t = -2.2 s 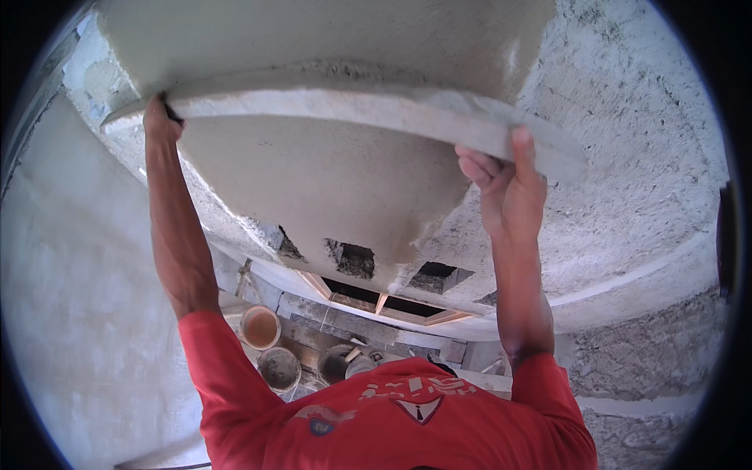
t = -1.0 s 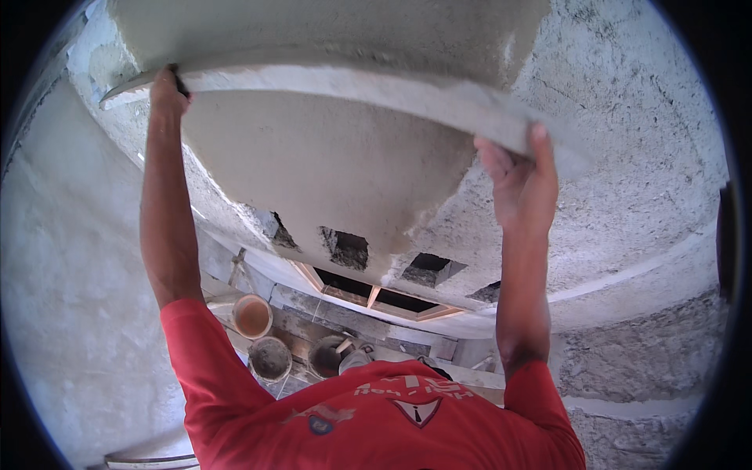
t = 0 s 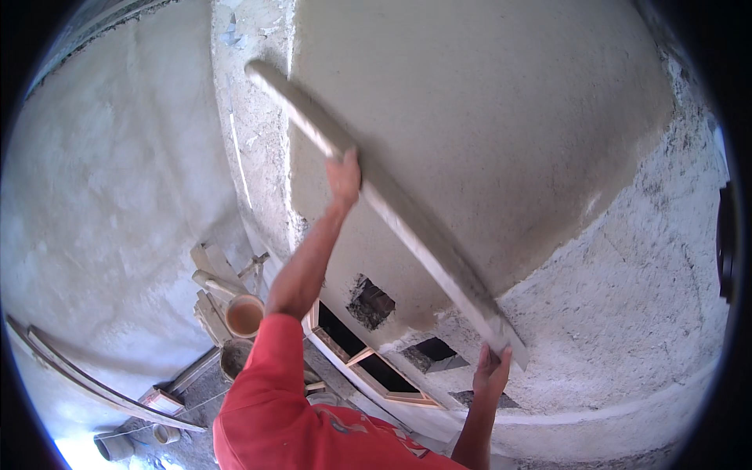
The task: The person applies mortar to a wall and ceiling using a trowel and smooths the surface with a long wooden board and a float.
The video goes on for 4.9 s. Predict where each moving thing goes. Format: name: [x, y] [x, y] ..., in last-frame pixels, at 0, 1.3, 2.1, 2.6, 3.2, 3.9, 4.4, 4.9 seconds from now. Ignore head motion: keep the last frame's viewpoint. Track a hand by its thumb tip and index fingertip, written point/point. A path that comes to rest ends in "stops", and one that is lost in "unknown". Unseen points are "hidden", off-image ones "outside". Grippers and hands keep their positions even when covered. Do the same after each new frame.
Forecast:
long wooden screed board: [394, 211] [473, 42] [551, 50] [467, 181] [383, 308] [364, 394] [299, 440] [246, 450]
left hand: [359, 153]/[355, 158] outside outside [367, 82]/[369, 95] [348, 272]/[351, 276] [305, 368]/[311, 360] [225, 441]/[230, 431] [187, 469]/[180, 456]
right hand: [513, 351]/[505, 343] [624, 260]/[636, 234] [697, 236]/[703, 206] [587, 326]/[604, 306] [496, 409]/[506, 390] [502, 438]/[513, 415] [442, 420]/[439, 399] [374, 391]/[373, 371]

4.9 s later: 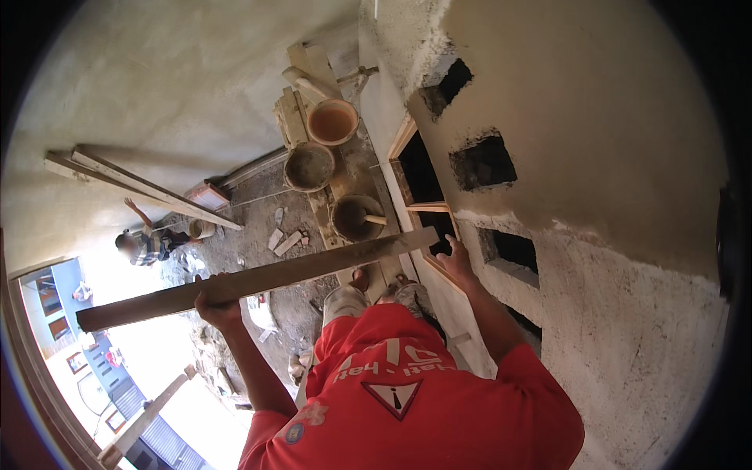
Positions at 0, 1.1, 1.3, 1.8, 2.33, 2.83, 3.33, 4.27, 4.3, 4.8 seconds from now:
long wooden screed board: [276, 276] [292, 233] [285, 233] [285, 203] [307, 219] [296, 220] [270, 194] [544, 347] [543, 356] [531, 451]
pointed metal trowel: [368, 217] [365, 214] [361, 217] [354, 225] [363, 233] [374, 231] [411, 226] [486, 323] [490, 329] [546, 457]
left hand: [201, 292]/[198, 274] [241, 254]/[233, 247] [244, 255]/[237, 249] [294, 244]/[282, 236] [300, 248]/[282, 241] [291, 244]/[271, 235] [330, 215]/[316, 184] [488, 313]/[501, 299] [491, 321]/[504, 307] [479, 409]/[500, 402]
right hand: [439, 254]/[449, 233] [375, 220]/[368, 215] [374, 227]/[372, 218] [369, 267]/[370, 246] [366, 258]/[370, 247] [379, 263]/[385, 248] [410, 257]/[419, 238] [471, 332]/[480, 318] [476, 340]/[487, 327] [509, 444]/[515, 441]

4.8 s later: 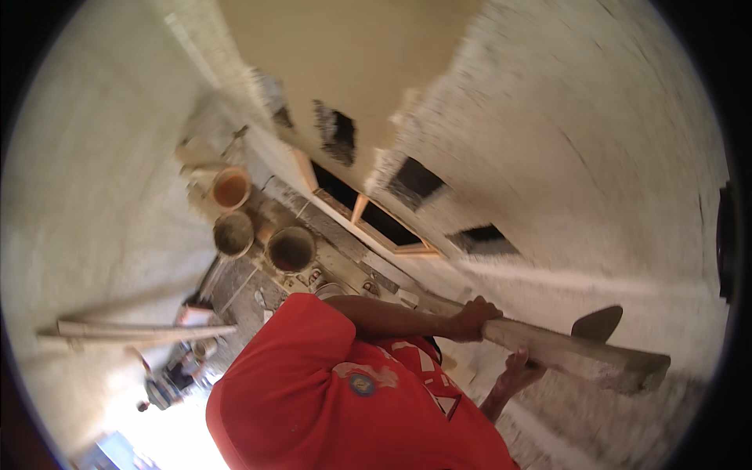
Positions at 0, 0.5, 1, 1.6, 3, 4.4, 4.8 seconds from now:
long wooden screed board: [517, 336] [542, 395] [519, 377] [533, 333] [518, 330] stops
pointed metal trowel: [584, 333] [570, 396] [536, 393] [556, 325] [465, 269] [274, 250] [274, 250]
left hand: [483, 337]/[500, 316] [443, 329]/[463, 298] [357, 263]/[353, 245] [315, 265]/[309, 254] [286, 307]/[280, 304] [291, 383]/[292, 384] [259, 346]/[257, 346]
right hand: [526, 349]/[540, 343] [533, 386]/[535, 393] [517, 371]/[524, 379] [530, 324]/[538, 334] [458, 290]/[458, 285] [305, 244]/[306, 242] [373, 239]/[374, 239]

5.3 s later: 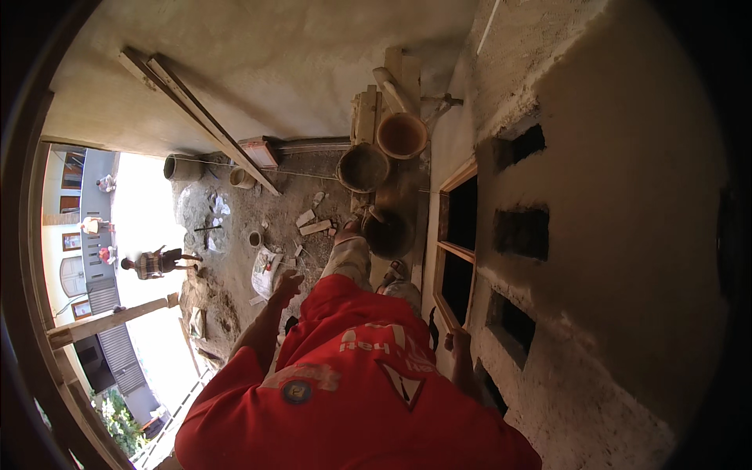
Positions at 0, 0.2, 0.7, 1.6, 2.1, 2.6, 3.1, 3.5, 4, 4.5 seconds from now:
long plastering float with handle: [395, 92] [395, 92] [395, 92] [407, 102] [422, 44] [551, 76] [689, 357] hidden hidden [694, 213]
left hand: [299, 276]/[296, 271] [301, 250]/[298, 247] [359, 169]/[357, 163] [396, 111]/[398, 106] [416, 56]/[415, 60] [505, 142]/[507, 131] [556, 302]/[597, 286] [522, 224]/[547, 216] [506, 208]/[526, 204] [487, 183]/[503, 180]
right hand: [452, 330]/[455, 331] [450, 318]/[449, 317] [432, 302]/[437, 301] [413, 293]/[416, 302] [388, 315]/[391, 323] [496, 181]/[519, 176] [616, 325]/[622, 357] unknown

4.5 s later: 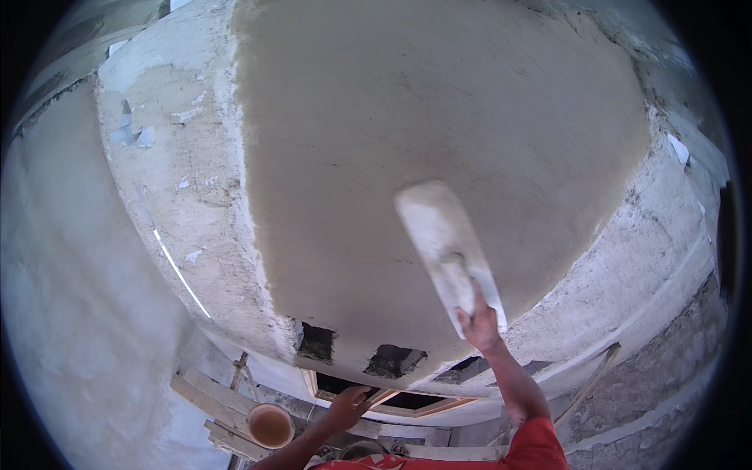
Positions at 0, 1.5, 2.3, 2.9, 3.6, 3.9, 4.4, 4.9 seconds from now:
long plastering float with handle: [451, 258] [286, 212] [296, 109] [424, 122] [558, 160] [589, 163] [576, 245] [509, 172]
left hand: [367, 404]/[365, 389] [305, 417]/[298, 405] [304, 423]/[296, 413] [309, 423]/[303, 413] [324, 414]/[319, 401] [321, 416]/[316, 403] [326, 413]/[321, 400] [331, 419]/[325, 407]
right hand: [460, 306]/[478, 276] [283, 257]/[303, 227] [275, 144]/[308, 113] [429, 167]/[450, 147] [560, 208]/[574, 193] [596, 201]/[602, 191] [570, 278]/[576, 263] [506, 213]/[525, 196]

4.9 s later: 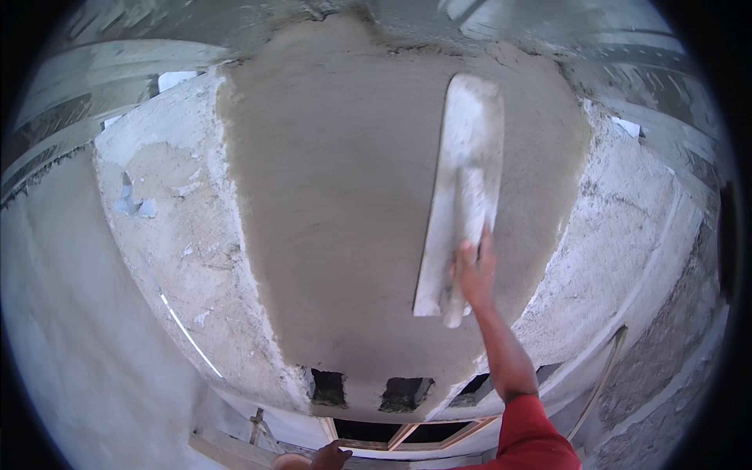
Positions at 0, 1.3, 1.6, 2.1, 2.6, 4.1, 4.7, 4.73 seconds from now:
long plastering float with handle: [462, 200] [319, 235] [347, 172] [531, 175] [552, 224] [361, 311] [459, 250] [449, 262]
left hand: [351, 452]/[344, 442] [348, 449]/[340, 439] [348, 456]/[340, 447] [362, 449]/[355, 439] [375, 456]/[366, 448] outside/[340, 468] outside outside
right hand: [466, 236]/[484, 217] [337, 274]/[338, 236] [359, 204]/[366, 165] [549, 215]/[561, 189] [555, 252]/[564, 241] [387, 336]/[378, 313] [485, 294]/[492, 265] [479, 306]/[481, 280]

